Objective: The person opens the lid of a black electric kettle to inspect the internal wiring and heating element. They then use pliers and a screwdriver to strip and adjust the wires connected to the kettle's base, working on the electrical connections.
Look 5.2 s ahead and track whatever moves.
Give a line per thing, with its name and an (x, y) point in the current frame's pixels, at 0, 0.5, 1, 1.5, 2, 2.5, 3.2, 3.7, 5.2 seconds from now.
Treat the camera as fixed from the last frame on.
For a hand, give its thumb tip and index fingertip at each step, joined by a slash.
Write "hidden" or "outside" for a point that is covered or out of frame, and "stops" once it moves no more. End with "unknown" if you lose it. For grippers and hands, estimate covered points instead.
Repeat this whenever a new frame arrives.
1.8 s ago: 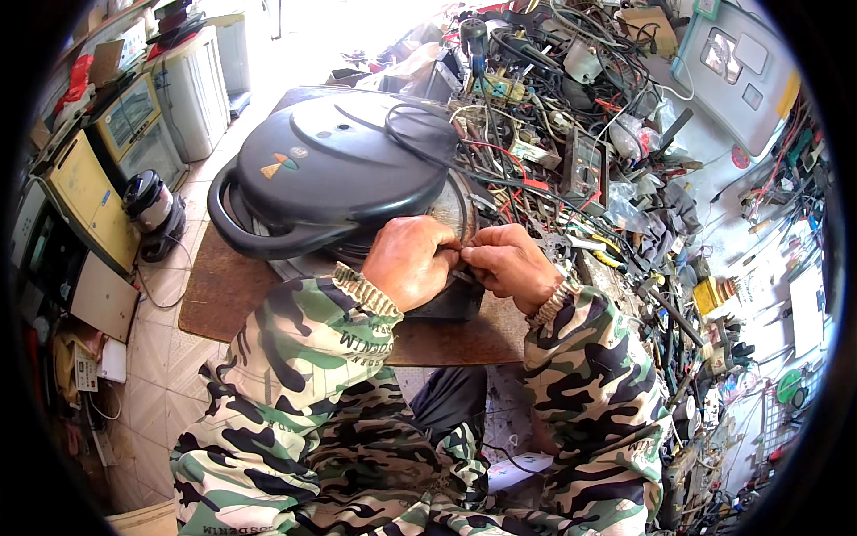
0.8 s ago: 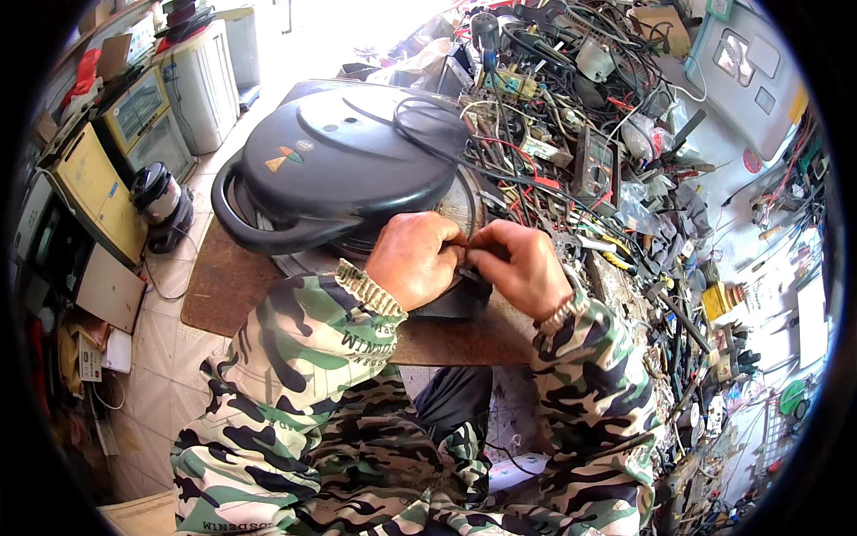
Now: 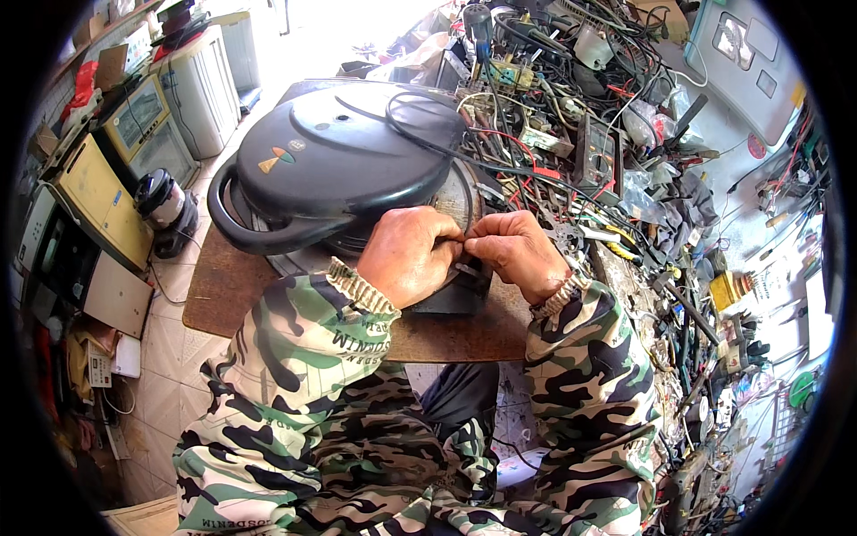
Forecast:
thin wire with white sleeve: (461, 241) (449, 245) (441, 234) (426, 249) (420, 231) (407, 226) (420, 234) (421, 235) (430, 245)
left hand: (454, 247)/(454, 234) (432, 234)/(430, 227) (429, 234)/(423, 226) (416, 252)/(433, 228) (393, 228)/(405, 214) (382, 227)/(385, 213) (375, 223)/(380, 213) (375, 223)/(380, 213) (403, 249)/(407, 234)
right hand: (466, 245)/(461, 251) (456, 249)/(465, 226) (445, 248)/(453, 231) (441, 251)/(446, 237) (447, 251)/(435, 243) (415, 234)/(405, 235) (427, 233)/(425, 241) (433, 244)/(423, 242) (449, 215)/(437, 212)

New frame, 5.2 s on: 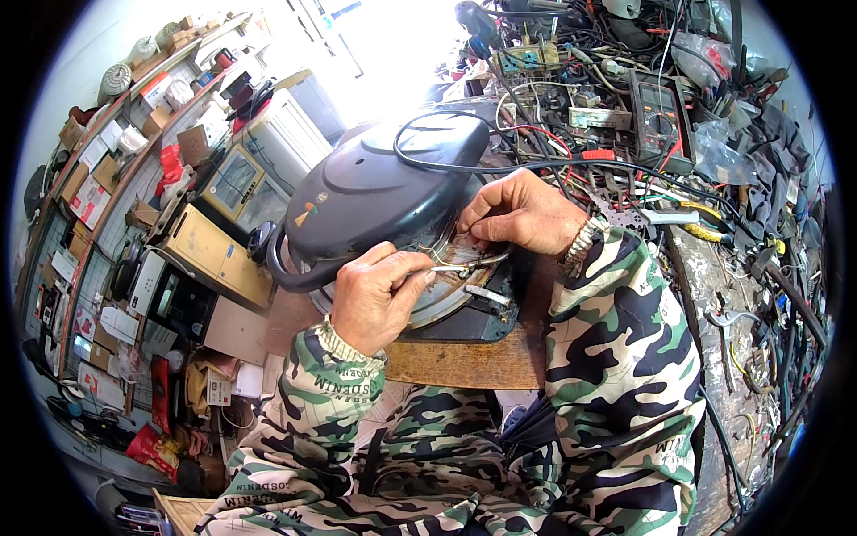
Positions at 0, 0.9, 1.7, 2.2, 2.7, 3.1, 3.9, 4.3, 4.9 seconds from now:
black appliance lid with handle and cord: (379, 186) (379, 186) (379, 186) (379, 186) (379, 186) (372, 188) (377, 188) (390, 203) (406, 224)
left hand: (427, 276)/(426, 261) (435, 279)/(432, 269) (436, 278)/(433, 267) (334, 253)/(327, 237) (285, 243)/(272, 227) (290, 248)/(282, 232) (270, 236)/(278, 209) (288, 201)/(312, 181) (302, 180)/(330, 178)
right hand: (472, 233)/(461, 232) (476, 235)/(465, 235) (472, 235)/(465, 236) (511, 159)/(504, 172) (518, 175)/(521, 166) (512, 131)/(516, 138) (509, 118)/(507, 122) (528, 205)/(545, 179) (529, 265)/(539, 230)

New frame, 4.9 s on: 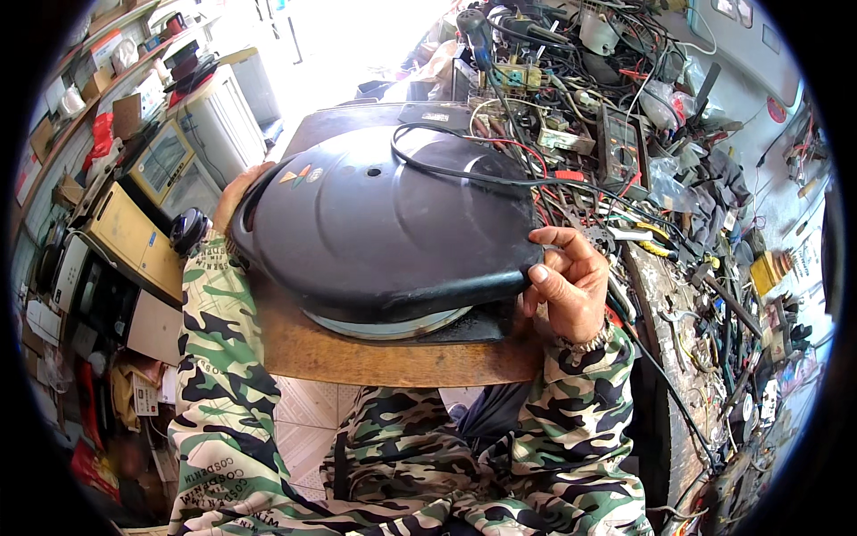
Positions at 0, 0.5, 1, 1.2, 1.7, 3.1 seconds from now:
black appliance lid with handle and cord: (388, 222) (385, 229) (380, 230) (383, 236) (389, 227) (394, 264)
left hand: (258, 164)/(286, 165) (248, 165)/(269, 174) (268, 185)/(277, 172) (269, 183)/(280, 171) (268, 180)/(281, 168) (281, 233)/(279, 210)
right hand: (532, 268)/(534, 237) (516, 304)/(518, 278) (524, 248)/(537, 212) (514, 258)/(530, 215) (514, 258)/(518, 230) (527, 324)/(531, 323)

